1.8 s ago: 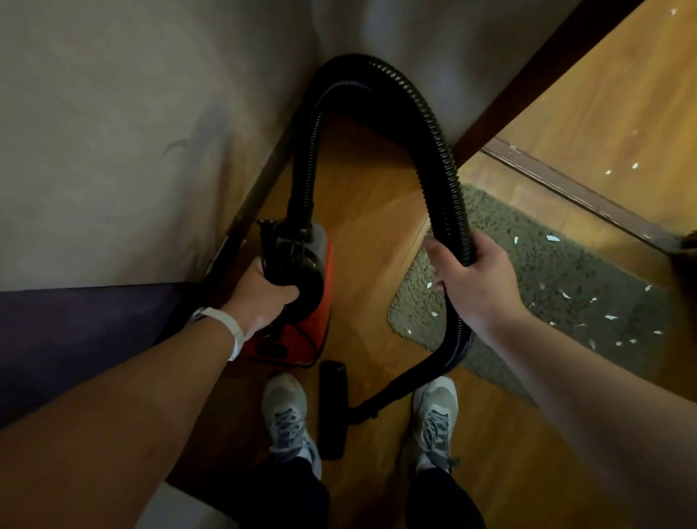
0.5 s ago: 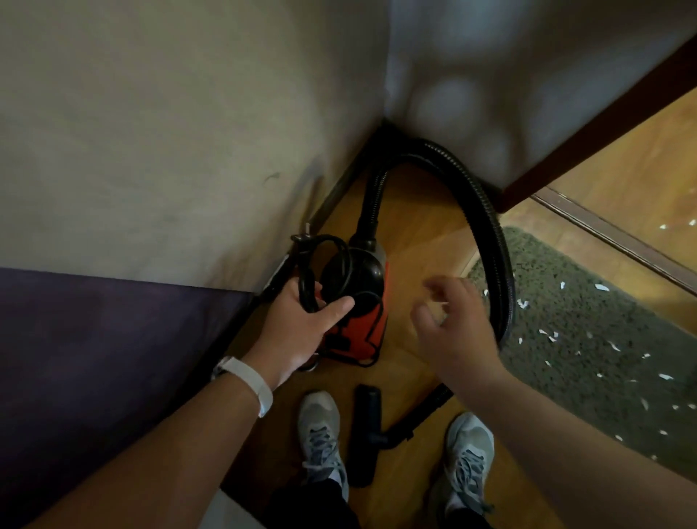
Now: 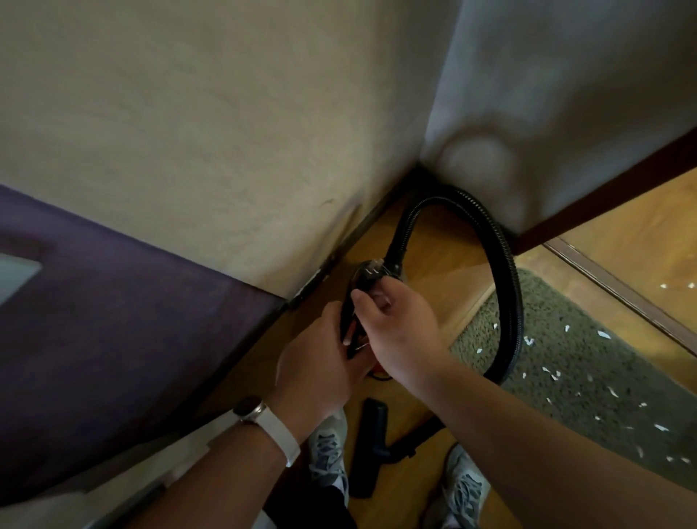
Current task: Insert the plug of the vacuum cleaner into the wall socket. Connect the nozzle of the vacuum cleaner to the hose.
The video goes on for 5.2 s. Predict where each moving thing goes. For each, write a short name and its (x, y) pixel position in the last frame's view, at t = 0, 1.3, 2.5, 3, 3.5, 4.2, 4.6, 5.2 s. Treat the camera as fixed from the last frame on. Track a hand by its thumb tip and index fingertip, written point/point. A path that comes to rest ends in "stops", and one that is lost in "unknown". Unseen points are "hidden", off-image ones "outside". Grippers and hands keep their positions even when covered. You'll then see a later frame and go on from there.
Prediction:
black power plug with cord: (370, 274) (13, 350) (1, 325) outside outside outside hidden hidden
black ribbed vacuum hose: (490, 235) (490, 235) (490, 235) (490, 235) (490, 235) (490, 235) (495, 267) (452, 237)
left hand: (383, 337)/(357, 316) (27, 441)/(32, 448) (81, 406)/(94, 392) (28, 441)/(88, 462) (8, 447)/(44, 491) (260, 428)/(260, 393) (495, 352)/(496, 334) (489, 354)/(505, 344)
right hand: (356, 289)/(355, 305) outside outside outside outside (370, 324)/(371, 336) (531, 368)/(527, 373) (494, 359)/(502, 359)

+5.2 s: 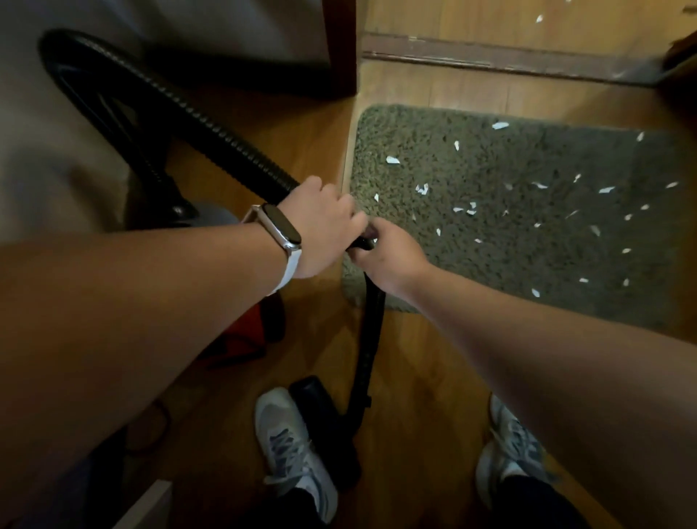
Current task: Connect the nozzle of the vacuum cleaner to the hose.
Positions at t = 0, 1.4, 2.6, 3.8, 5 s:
black ribbed vacuum hose: (185, 115) (316, 484) (510, 466) outside outside
black vacuum floor nozzle: (326, 431) outside outside (582, 128) (414, 225)
left hand: (334, 248)/(347, 220) outside outside (652, 410)/(598, 376) (541, 316)/(468, 286)
right hand: (352, 248)/(361, 241) outside outside outside outside

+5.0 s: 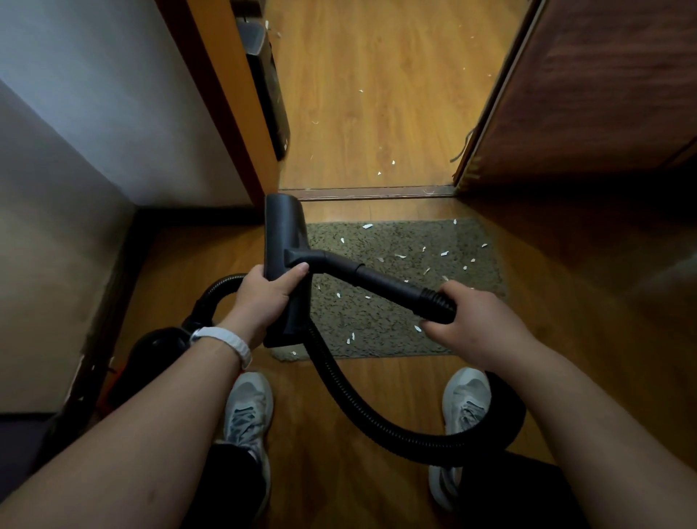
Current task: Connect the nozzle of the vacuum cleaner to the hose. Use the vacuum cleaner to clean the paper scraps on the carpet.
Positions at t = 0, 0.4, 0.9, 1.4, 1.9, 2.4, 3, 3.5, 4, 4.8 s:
black ribbed vacuum hose: (392, 436) (379, 440) (321, 457) (250, 494) (219, 490) (245, 492) (318, 459) (426, 419) (371, 328) (287, 309)
black vacuum floor nozzle: (286, 267) (267, 265) (195, 282) (105, 322) (103, 319) (155, 297) (256, 196) (392, 150) (449, 183) (318, 237)
left hand: (305, 264)/(288, 270) (286, 269)/(273, 271) (182, 289)/(182, 295) (102, 429)/(97, 410) (129, 443)/(116, 368) (135, 434)/(115, 368) (267, 388)/(273, 369) (437, 453)/(427, 418) (359, 345)/(327, 328) (293, 314)/(274, 309)
right hand: (420, 319)/(436, 306) (399, 323)/(409, 307) (320, 313)/(331, 304) (225, 338)/(238, 328) (211, 347)/(216, 336) (248, 340)/(259, 327) (362, 284)/(376, 280) (471, 256)/(479, 260) (532, 269)/(539, 267) (386, 251)/(395, 245)

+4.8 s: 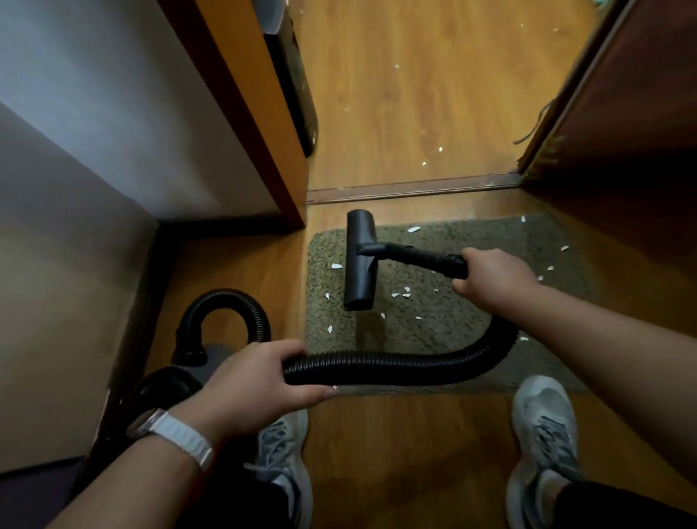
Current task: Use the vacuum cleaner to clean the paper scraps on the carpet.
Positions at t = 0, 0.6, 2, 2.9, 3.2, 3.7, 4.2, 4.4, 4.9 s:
black ribbed vacuum hose: (327, 368) (336, 364) (327, 358) (327, 370) (333, 365) (328, 380) (332, 382) (340, 391) (341, 413)
black vacuum floor nozzle: (360, 260) (333, 265) (339, 268) (319, 315) (341, 291) (323, 331) (327, 348) (337, 349) (337, 360)
left hand: (336, 391)/(311, 377) (349, 372)/(317, 367) (340, 365)/(317, 353) (341, 379)/(323, 360) (347, 374)/(330, 356) (336, 389)/(301, 376) (345, 390)/(309, 376) (352, 402)/(318, 386) (349, 425)/(315, 410)
right hand: (453, 278)/(464, 268) (410, 279)/(419, 272) (405, 282)/(415, 273) (393, 302)/(394, 285) (413, 292)/(419, 280) (399, 313)/(400, 303) (412, 327)/(414, 317) (420, 326)/(421, 316) (421, 337)/(418, 323)

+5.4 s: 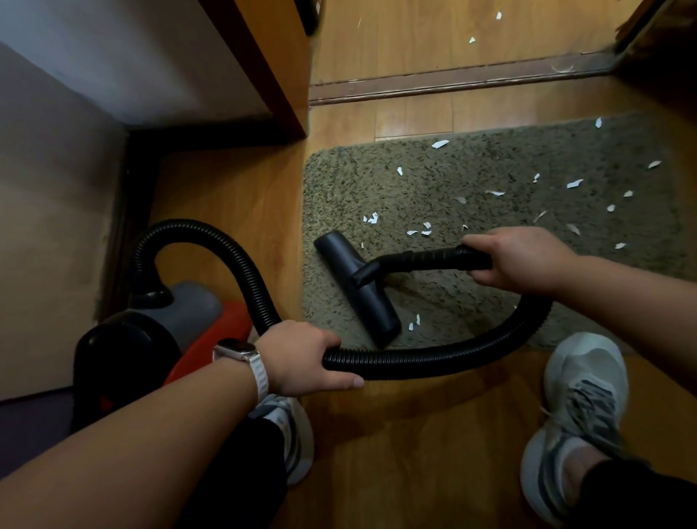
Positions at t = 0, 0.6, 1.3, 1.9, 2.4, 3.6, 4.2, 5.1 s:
black ribbed vacuum hose: (348, 362) (345, 370) (342, 383) (349, 365) (356, 354) (357, 312) (385, 285) (391, 300)
black vacuum floor nozzle: (358, 287) (339, 322) (323, 337) (345, 313) (363, 242) (390, 223) (439, 214) (429, 230)
left hand: (362, 379)/(325, 358) (358, 385)/(311, 364) (347, 398)/(309, 371) (362, 383)/(320, 363) (371, 370)/(327, 353) (368, 328)/(337, 308) (403, 300)/(357, 285) (413, 314)/(362, 295)
right hand: (468, 270)/(466, 251) (436, 293)/(428, 270) (411, 309)/(404, 286) (455, 281)/(448, 264) (483, 247)/(487, 232) (501, 230)/(506, 216) (563, 237)/(572, 224) (555, 256)/(560, 245)

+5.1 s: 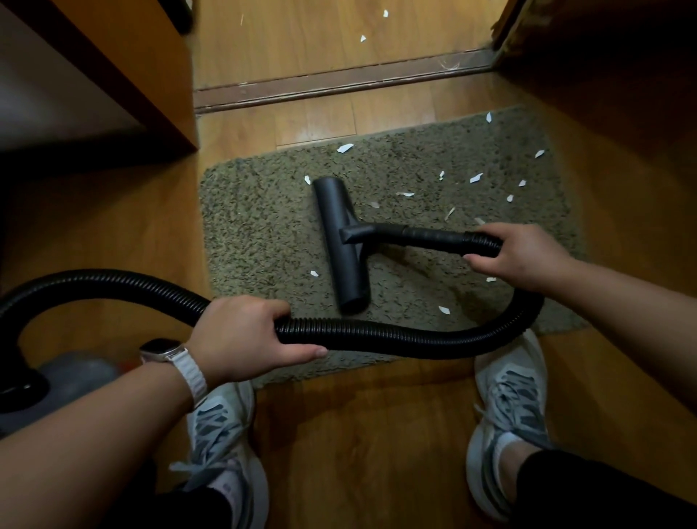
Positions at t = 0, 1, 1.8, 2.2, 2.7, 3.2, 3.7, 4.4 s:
black ribbed vacuum hose: (305, 332) (313, 362) (339, 373) (345, 360) (323, 344) (267, 280) (264, 285) (278, 274)
black vacuum floor nozzle: (342, 243) (340, 263) (369, 295) (380, 252) (339, 258) (324, 176) (288, 199) (329, 164)
left hand: (324, 351)/(269, 333) (326, 387)/(287, 358) (361, 399)/(309, 367) (366, 385)/(317, 358) (343, 368)/(294, 343) (294, 295)/(246, 289) (285, 296)/(241, 292) (305, 284)/(261, 282)
right hand: (465, 257)/(469, 244) (469, 266)/(470, 248) (494, 285)/(496, 269) (504, 267)/(508, 253) (459, 263)/(467, 251) (424, 198)/(437, 192) (392, 201)/(405, 195) (428, 191)/(440, 187)

